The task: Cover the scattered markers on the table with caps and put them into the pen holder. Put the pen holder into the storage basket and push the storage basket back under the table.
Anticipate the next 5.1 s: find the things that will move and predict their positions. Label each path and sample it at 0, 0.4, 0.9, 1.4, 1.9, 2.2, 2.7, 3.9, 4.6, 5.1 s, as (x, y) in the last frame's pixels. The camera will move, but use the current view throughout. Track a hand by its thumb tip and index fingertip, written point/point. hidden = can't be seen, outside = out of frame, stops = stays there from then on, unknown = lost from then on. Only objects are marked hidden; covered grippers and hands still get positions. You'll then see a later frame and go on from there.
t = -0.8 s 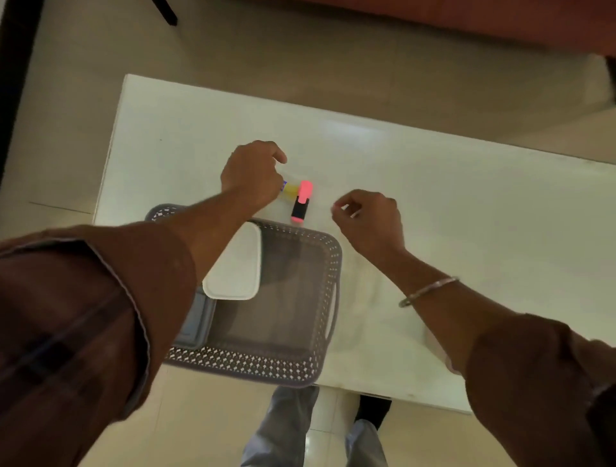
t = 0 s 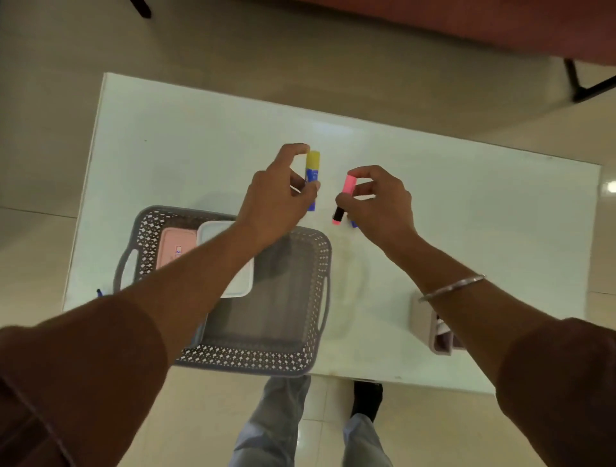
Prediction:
blue glue stick with yellow cap: (312, 179) (465, 289) (483, 353) (456, 345) (456, 345) (456, 345) (456, 345) (455, 347) (304, 400) (246, 368)
pink and black highlighter: (344, 199) (495, 278) (525, 355) (482, 351) (467, 345) (467, 345) (467, 345) (467, 347) (334, 400) (260, 364)
mauve compartment pen holder: (435, 325) (435, 325) (435, 325) (435, 325) (435, 325) (435, 325) (435, 325) (457, 318) (321, 358) (269, 336)
left hand: (319, 182)/(308, 149) (487, 289)/(473, 260) (501, 367)/(503, 361) (452, 362)/(455, 345) (420, 329)/(413, 304) (374, 286)/(363, 258) (374, 294)/(358, 256) (431, 341)/(433, 324) (247, 408)/(270, 388) (196, 361)/(213, 352)
right hand: (338, 195)/(349, 176) (496, 274)/(503, 252) (531, 363)/(533, 356) (489, 363)/(487, 350) (492, 313)/(491, 312) (386, 238)/(381, 232) (350, 220)/(354, 214) (500, 350)/(512, 326) (377, 390)/(377, 368) (305, 355)/(306, 344)

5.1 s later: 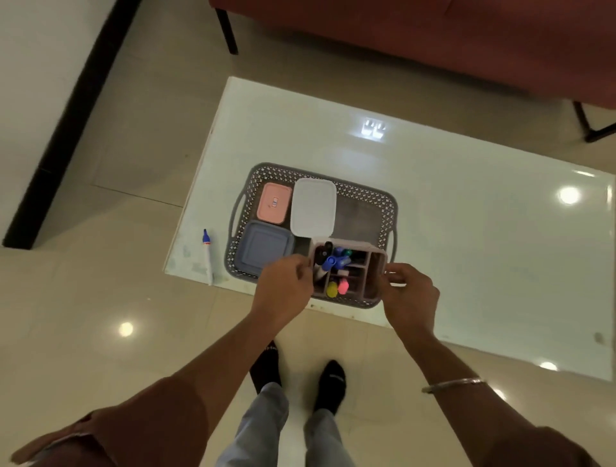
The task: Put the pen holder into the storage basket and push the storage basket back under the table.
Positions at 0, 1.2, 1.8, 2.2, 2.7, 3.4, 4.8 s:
blue glue stick with yellow cap: (332, 289) (325, 285) (325, 285) (325, 285) (325, 285) (325, 285) outside
pink and black highlighter: (344, 287) (341, 285) (341, 285) (341, 285) (341, 285) (341, 285) outside
mauve compartment pen holder: (347, 271) (333, 269) (333, 269) (333, 269) (333, 269) (333, 269) (284, 444)
white marker with blue tip: (208, 257) (208, 257) (208, 246) (207, 238) (384, 268) (358, 270) (303, 453)
gray perforated storage basket: (313, 235) (313, 235) (313, 235) (313, 235) (313, 235) (313, 235) (256, 409)
left hand: (303, 267)/(312, 267) (242, 279)/(250, 259) (180, 281)/(189, 254) (190, 265)/(194, 232) (307, 280)/(312, 251) (290, 282)/(296, 256) (150, 404)/(168, 386)
right hand: (384, 277)/(384, 270) (332, 272)/(332, 267) (199, 247)/(198, 238) (203, 231)/(207, 223) (388, 265)/(391, 257) (366, 277)/(372, 267) (343, 435)/(338, 419)

